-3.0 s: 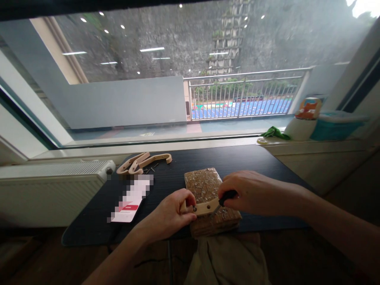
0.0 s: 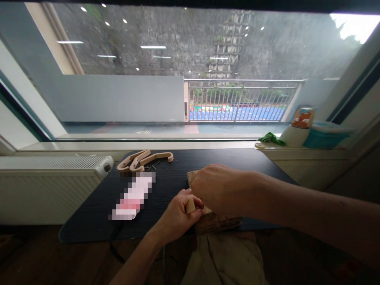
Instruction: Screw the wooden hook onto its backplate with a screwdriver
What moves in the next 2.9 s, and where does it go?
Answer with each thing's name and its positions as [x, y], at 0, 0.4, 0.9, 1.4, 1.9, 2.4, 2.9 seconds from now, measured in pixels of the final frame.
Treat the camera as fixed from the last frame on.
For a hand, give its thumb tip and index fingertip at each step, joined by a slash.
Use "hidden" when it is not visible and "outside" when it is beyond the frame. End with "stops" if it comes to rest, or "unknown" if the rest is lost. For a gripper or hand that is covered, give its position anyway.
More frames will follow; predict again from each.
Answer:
right hand: [208, 204]/[208, 204] [214, 197]/[207, 197] [209, 195]/[209, 198] unknown

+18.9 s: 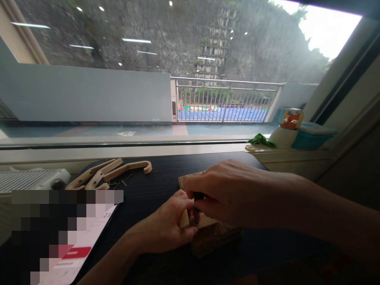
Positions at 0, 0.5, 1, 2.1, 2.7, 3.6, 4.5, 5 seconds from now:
black-handled stubby screwdriver: [198, 198] [198, 199] [197, 198] hidden [198, 187] [203, 166] [200, 167] [199, 168]
light wooden hook: [202, 222] [202, 222] [202, 222] [202, 222] [202, 213] [203, 191] stops
small dark screw: hidden hidden hidden hidden [196, 212] [198, 191] stops
left hand: [196, 231]/[204, 222] [196, 230]/[203, 218] [195, 230]/[206, 213] [195, 231]/[205, 218] [195, 220]/[200, 209] [198, 199]/[200, 195] stops

